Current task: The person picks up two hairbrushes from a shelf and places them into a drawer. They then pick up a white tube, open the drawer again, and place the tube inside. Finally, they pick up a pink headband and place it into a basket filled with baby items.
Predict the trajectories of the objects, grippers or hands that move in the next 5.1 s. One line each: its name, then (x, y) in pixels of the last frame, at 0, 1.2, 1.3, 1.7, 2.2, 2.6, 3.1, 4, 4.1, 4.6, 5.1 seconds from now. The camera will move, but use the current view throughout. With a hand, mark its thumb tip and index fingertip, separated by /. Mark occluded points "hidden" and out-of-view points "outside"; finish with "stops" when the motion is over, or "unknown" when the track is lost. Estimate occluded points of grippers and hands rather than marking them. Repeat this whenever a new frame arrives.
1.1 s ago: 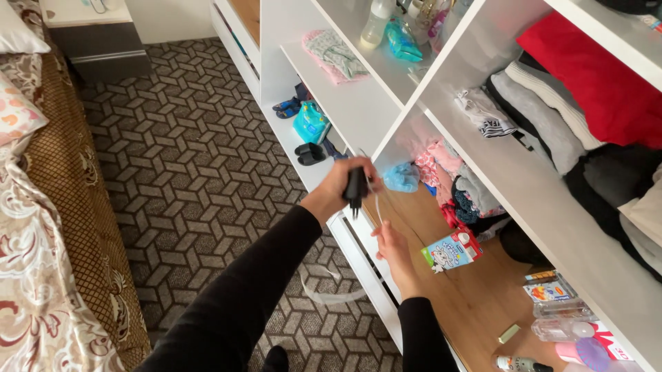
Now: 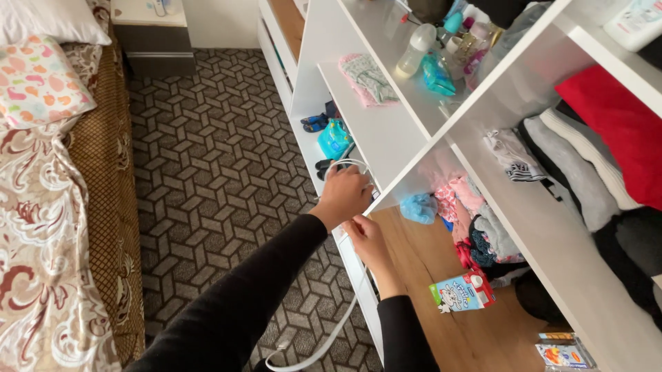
black charger with white cable: (364, 186) (232, 82) (230, 77) (267, 24) outside (317, 9) (349, 19) (398, 38) (401, 35) (415, 38) (420, 47)
left hand: (371, 188)/(363, 189) (264, 58)/(247, 83) (255, 50)/(236, 86) outside/(266, 2) outside outside/(332, 0) outside/(358, 15) (398, 25)/(398, 32) (402, 24)/(402, 32) (411, 29)/(410, 22) (415, 44)/(416, 36)
right hand: (345, 222)/(345, 227) (240, 86)/(245, 89) (246, 70)/(251, 74) outside/(272, 2) outside outside (361, 1)/(369, 8) (407, 29)/(416, 43) (409, 25)/(422, 35) (426, 40)/(438, 54) (425, 50)/(438, 59)

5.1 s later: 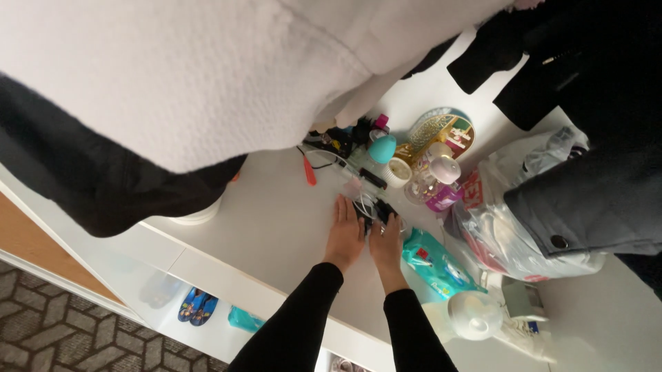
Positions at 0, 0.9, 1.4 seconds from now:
left hand: (361, 220)/(347, 200) (355, 316)/(365, 301) outside
right hand: (378, 219)/(392, 212) (361, 300)/(357, 285) outside

